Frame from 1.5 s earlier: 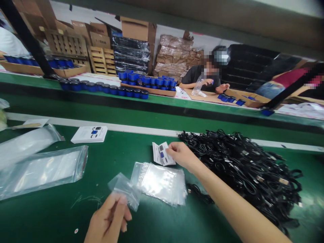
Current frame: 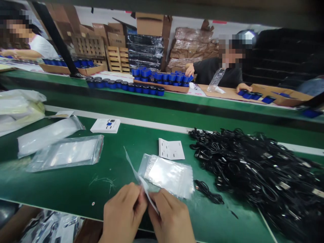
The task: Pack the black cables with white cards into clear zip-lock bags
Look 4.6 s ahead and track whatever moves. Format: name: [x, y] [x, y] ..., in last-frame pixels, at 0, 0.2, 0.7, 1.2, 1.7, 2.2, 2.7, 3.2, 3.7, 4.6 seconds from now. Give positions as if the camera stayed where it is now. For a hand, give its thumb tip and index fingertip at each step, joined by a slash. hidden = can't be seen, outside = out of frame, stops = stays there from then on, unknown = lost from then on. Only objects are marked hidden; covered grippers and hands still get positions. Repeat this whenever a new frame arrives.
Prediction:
clear zip-lock bag: [137, 175] [140, 176] [136, 183] [138, 185] [139, 187] [137, 186] [140, 188] [141, 192] [135, 192] [153, 217]
white printed card: [149, 197] [149, 192] [139, 186] [139, 186] [139, 185] [136, 184] [137, 185] [138, 189] [133, 187] [153, 223]
coiled black cable: [209, 192] [209, 192] [209, 192] [209, 192] [196, 198] [163, 207] [156, 211] [146, 201] [136, 195] [153, 222]
stack of clear zip-lock bags: [167, 175] [167, 175] [167, 175] [167, 175] [167, 175] [167, 175] [167, 175] [167, 175] [166, 171] [168, 168]
left hand: [140, 190]/[139, 202] [144, 195]/[145, 202] [140, 205]/[146, 210] unknown
right hand: [154, 196]/[149, 204] [156, 200]/[148, 205] [157, 202]/[153, 204] [170, 206]/[164, 194] [192, 199]/[187, 185] [169, 208]/[168, 207] [160, 204]/[160, 223] [161, 200]/[161, 210] [159, 185]/[155, 166] [164, 218]/[161, 219]

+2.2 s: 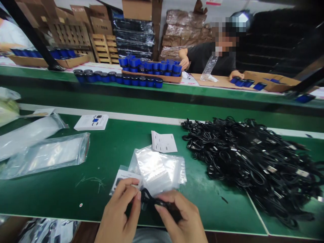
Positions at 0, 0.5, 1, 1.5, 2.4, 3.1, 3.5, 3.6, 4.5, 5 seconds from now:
clear zip-lock bag: [126, 184] [129, 186] [130, 189] [123, 190] [140, 215] [145, 204] [145, 205] [145, 206] [146, 197] [144, 206]
white printed card: [125, 182] [125, 182] [127, 187] [121, 186] [140, 222] [145, 207] [145, 210] [145, 209] [144, 213] [143, 216]
coiled black cable: [154, 201] [147, 207] [137, 197] [125, 193] [140, 220] [145, 205] [146, 207] [146, 207] [145, 209] [144, 210]
left hand: [137, 194]/[141, 197] [135, 207]/[142, 210] [136, 210]/[144, 217] [122, 204]/[128, 212] [136, 207]/[137, 187] [138, 190]/[140, 196] [134, 187]/[133, 199] [134, 186]/[133, 198] [143, 199]/[145, 201] [139, 196]/[145, 202]
right hand: [159, 202]/[159, 202] [149, 200]/[151, 218] [151, 196]/[151, 205] [150, 179]/[145, 161] [152, 215]/[147, 217] [159, 186]/[159, 195] [159, 185]/[163, 199] [159, 185]/[162, 198] [147, 199]/[144, 210] [153, 196]/[152, 204]

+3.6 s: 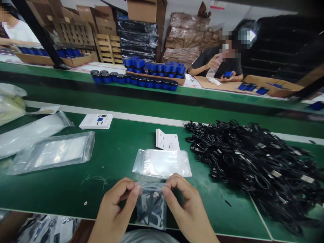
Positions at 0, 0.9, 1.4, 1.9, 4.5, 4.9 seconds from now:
clear zip-lock bag: [151, 206] [152, 197] [151, 206] [155, 209] hidden hidden
clear zip-lock bag: hidden hidden hidden hidden [132, 206] [140, 196]
left hand: [140, 186]/[138, 198] [149, 199]/[150, 201] [146, 196]/[151, 202] [148, 197]/[149, 211] [135, 201]/[144, 184] [130, 193]/[133, 181]
right hand: [165, 186]/[167, 199] [153, 199]/[149, 210] [159, 196]/[158, 204] [163, 196]/[163, 209] [149, 208]/[142, 203] [162, 202]/[156, 192]

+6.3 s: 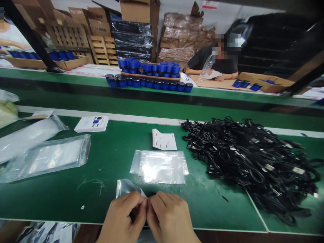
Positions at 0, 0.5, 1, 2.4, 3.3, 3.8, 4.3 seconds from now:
clear zip-lock bag: [130, 190] [135, 191] [134, 191] [111, 176] [131, 177] [130, 192] hidden
white printed card: [164, 140] [164, 140] [160, 140] [136, 221] [141, 193] [128, 191] hidden
left hand: [142, 200]/[140, 215] [137, 196]/[135, 211] [138, 195]/[135, 211] [112, 183]/[113, 192] [133, 198]/[138, 197] unknown
right hand: [156, 199]/[152, 211] [157, 157]/[161, 151] [154, 133]/[163, 127] [146, 211]/[136, 212] [150, 207]/[139, 203] [144, 195]/[142, 195] [207, 152]/[205, 150]

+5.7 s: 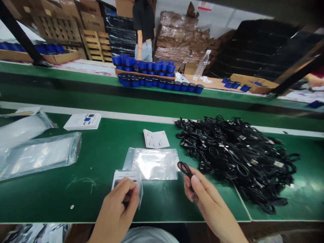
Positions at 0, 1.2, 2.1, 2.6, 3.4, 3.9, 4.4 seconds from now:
clear zip-lock bag: [128, 186] [121, 187] [127, 177] [129, 180] [145, 208] [144, 215] [143, 210]
white printed card: [126, 183] [118, 183] [126, 176] [128, 180] [140, 210] [138, 226] [143, 214]
coiled black cable: [187, 175] [135, 200] [140, 202] [138, 198] [142, 207] [131, 215] [142, 212]
left hand: [138, 188]/[135, 201] [126, 201]/[130, 201] [128, 198]/[135, 200] [128, 201]/[137, 209] [145, 215]/[142, 201] [147, 206]/[141, 220] [134, 192]/[136, 199]
right hand: [193, 174]/[181, 171] [147, 215]/[136, 188] [145, 214]/[132, 194] [149, 201]/[141, 202] [142, 199]/[149, 206] [150, 205]/[149, 209] [156, 189]/[155, 200]

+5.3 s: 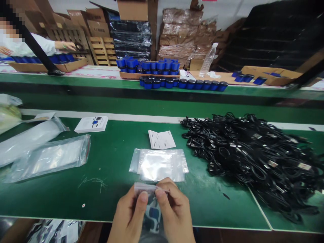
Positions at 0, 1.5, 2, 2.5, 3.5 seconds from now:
clear zip-lock bag: [151, 208] [146, 226] hidden hidden hidden
white printed card: [152, 217] [148, 232] hidden hidden hidden
coiled black cable: [152, 213] [146, 228] hidden hidden hidden
clear zip-lock bag: hidden [162, 165] [160, 165] [158, 169] [151, 211]
left hand: [146, 191]/[149, 197] [141, 204]/[146, 213] unknown
right hand: [157, 188]/[153, 201] [153, 204]/[152, 219] [161, 182]/[157, 168] [166, 187]/[163, 176] [169, 217]/[174, 188]

